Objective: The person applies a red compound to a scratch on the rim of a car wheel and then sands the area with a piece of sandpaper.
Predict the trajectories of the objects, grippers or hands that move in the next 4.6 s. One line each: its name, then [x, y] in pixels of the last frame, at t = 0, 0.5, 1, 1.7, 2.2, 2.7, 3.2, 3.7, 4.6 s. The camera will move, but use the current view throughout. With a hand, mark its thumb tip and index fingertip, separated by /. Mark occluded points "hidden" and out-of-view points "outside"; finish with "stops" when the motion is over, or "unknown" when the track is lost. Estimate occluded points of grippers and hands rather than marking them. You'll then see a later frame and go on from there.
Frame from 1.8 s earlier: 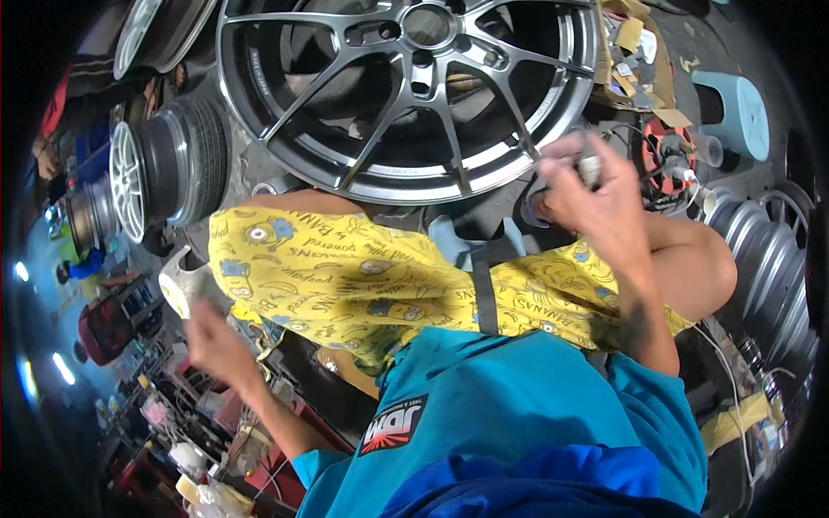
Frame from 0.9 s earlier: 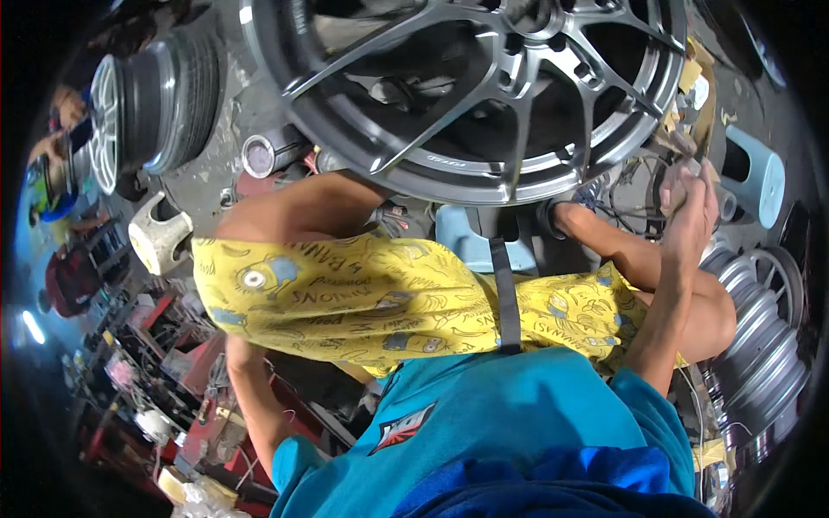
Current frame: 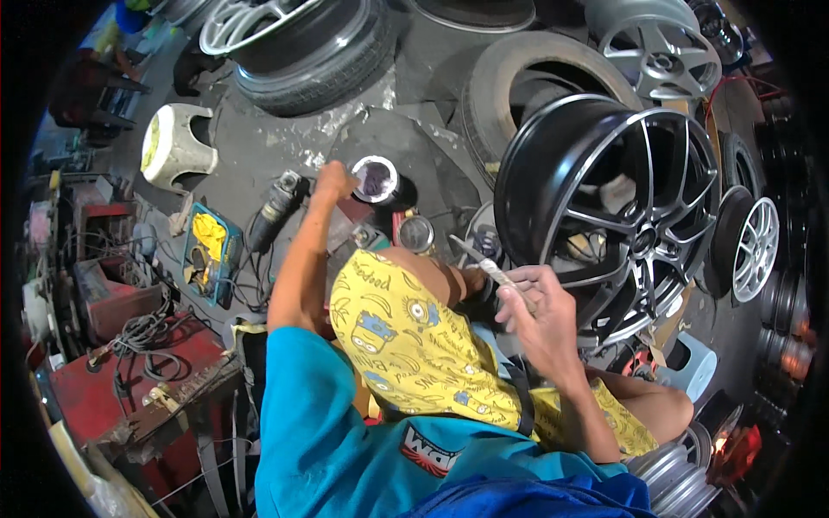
small knife with taped handle: [492, 269] [473, 214] [447, 193] [455, 187] [442, 183] [456, 178] [445, 187] [431, 204] [487, 174]
open can of putty: [374, 180] [431, 181] [435, 185] [426, 168] [433, 175] [418, 171] stops
left hand: [356, 182]/[345, 187] [419, 173]/[402, 165] [419, 178]/[402, 172] [411, 170]/[387, 160] [414, 181]/[395, 165] [383, 160]/[381, 161] [389, 163]/[388, 166] [388, 163]/[391, 167] [417, 212]/[406, 208]
right hand: [504, 289]/[507, 277] [467, 215]/[471, 212] [443, 190]/[445, 186] [462, 191]/[460, 192] [439, 184]/[442, 181] [470, 181]/[466, 184] [466, 192]/[460, 184] [444, 220]/[445, 209] [514, 217]/[509, 189]

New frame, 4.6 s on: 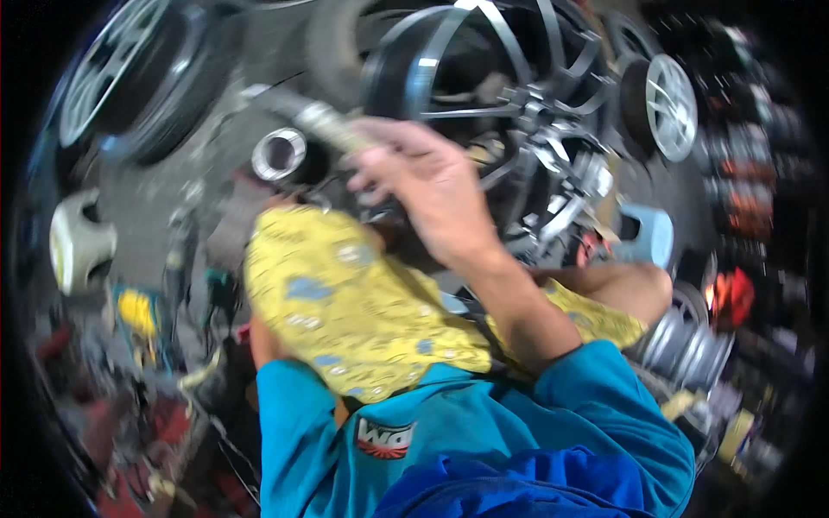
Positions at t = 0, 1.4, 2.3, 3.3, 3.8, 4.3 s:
small knife with taped handle: [324, 123] [590, 248] [608, 249] [607, 284] [598, 278] [586, 267]
gray piece of sandpaper: hidden hidden hidden [456, 188] [462, 204] [174, 95]
red tube of compound: hidden hidden hidden [523, 194] [524, 209] [222, 68]
left hand: [307, 195]/[296, 195] [289, 243]/[282, 243] [181, 167]/[187, 158] [438, 172]/[473, 134] [440, 167]/[488, 152] [166, 80]/[176, 75]
right hand: [367, 154]/[357, 128] [592, 260]/[586, 247] [601, 260]/[599, 244] [603, 296]/[618, 281] [593, 291]/[612, 277] [594, 275]/[585, 266]

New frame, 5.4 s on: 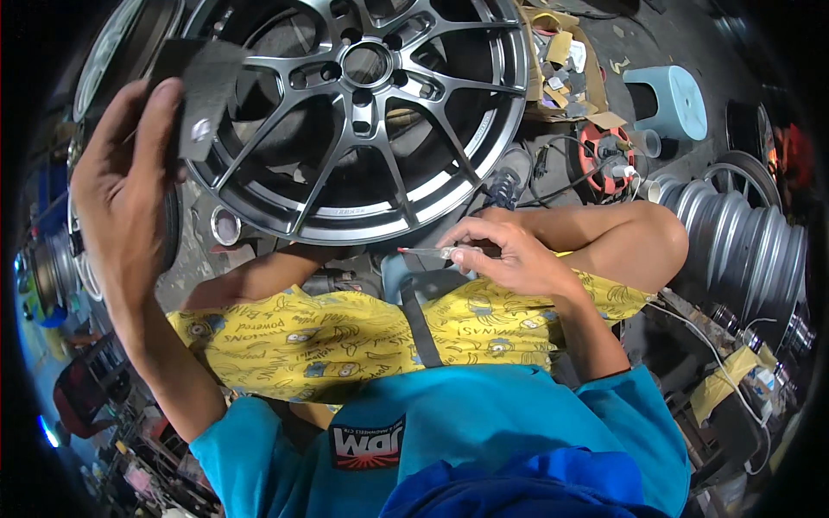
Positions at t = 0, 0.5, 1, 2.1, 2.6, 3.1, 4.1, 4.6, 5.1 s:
small knife with taped handle: [449, 253] [432, 202] [382, 189] [369, 198] [368, 201] [393, 204] [404, 210] [400, 215] [396, 196]
gray piece of sandpaper: [197, 97] [326, 155] [339, 164] [339, 168] [338, 169] [348, 176] [339, 154] [358, 192] [345, 161]
left hand: [172, 104]/[168, 94] [316, 153]/[319, 153] [311, 166]/[319, 148] [311, 168]/[317, 150] [307, 168]/[315, 151] [316, 173]/[327, 154] [314, 157]/[320, 140] [331, 187]/[341, 168] [329, 157]/[344, 150]
right hand: [455, 260]/[443, 251] [455, 221]/[436, 197] [427, 217]/[398, 183] [419, 217]/[393, 186] [415, 217]/[393, 188] [413, 209]/[398, 191] [417, 215]/[400, 200] [420, 218]/[406, 199] [418, 220]/[404, 188]

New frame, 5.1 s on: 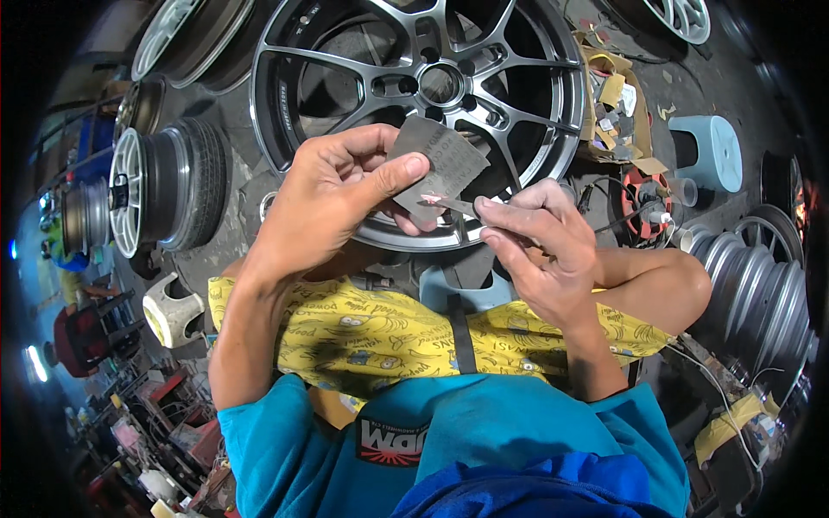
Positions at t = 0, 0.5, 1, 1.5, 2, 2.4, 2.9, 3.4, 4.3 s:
small knife with taped handle: [471, 208] [474, 199] [476, 200] [476, 223] [479, 205] [467, 201] [463, 205] [478, 227] [475, 200]
gray piece of sandpaper: [437, 168] [436, 162] [435, 163] [446, 175] [427, 144] [435, 157] [434, 165] [439, 165] [433, 160]
left hand: [426, 162]/[434, 159] [401, 155]/[412, 139] [398, 156]/[410, 135] [416, 168]/[424, 150] [412, 148]/[422, 144] [399, 152]/[412, 137] [399, 157]/[413, 136] [410, 162]/[418, 142] [392, 154]/[404, 131]

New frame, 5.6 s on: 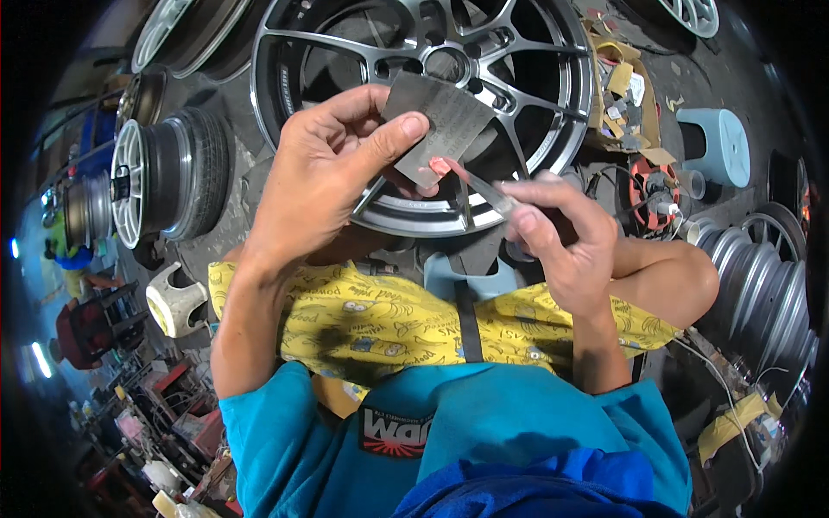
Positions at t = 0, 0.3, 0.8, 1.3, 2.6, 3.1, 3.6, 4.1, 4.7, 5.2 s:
small knife with taped handle: [501, 203] [497, 197] [476, 222] [453, 230] [449, 233] [447, 233] [454, 232] [450, 231] [466, 248] [447, 241]
gray piece of sandpaper: [438, 127] [378, 112] [351, 186] [383, 188] [383, 187] [385, 189] [383, 187] [384, 187] [417, 273] [437, 300]
left hand: [420, 123]/[429, 115] [358, 111]/[366, 106] [329, 192]/[322, 181] [358, 184]/[352, 170] [358, 188]/[351, 172] [361, 188]/[356, 172] [359, 187]/[354, 171] [360, 188]/[355, 172] [397, 275]/[393, 262] [425, 302]/[416, 294]
right hand: [503, 212]/[496, 187] [507, 207]/[499, 193] [480, 236]/[476, 213] [465, 249]/[461, 215] [461, 248]/[455, 222] [459, 247]/[452, 221] [464, 240]/[455, 221] [457, 241]/[450, 219] [464, 255]/[462, 240] [450, 250]/[447, 234]

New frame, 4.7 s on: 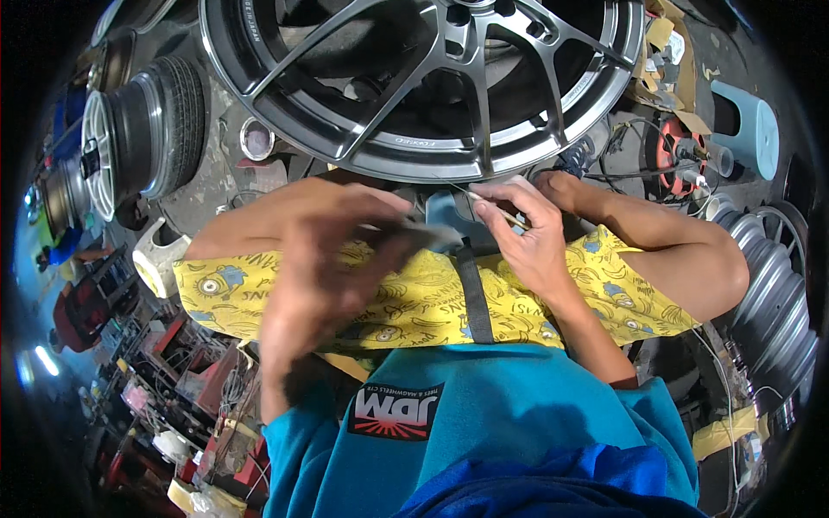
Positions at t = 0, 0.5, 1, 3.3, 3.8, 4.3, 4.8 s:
small knife with taped handle: [482, 199] [459, 188] stops
gray piece of sandpaper: [425, 237] [446, 260] stops
left hand: [400, 238]/[395, 222] [431, 262]/[420, 251] [429, 257]/[418, 248] stops
right hand: [480, 207]/[478, 189] [462, 199]/[459, 179] stops

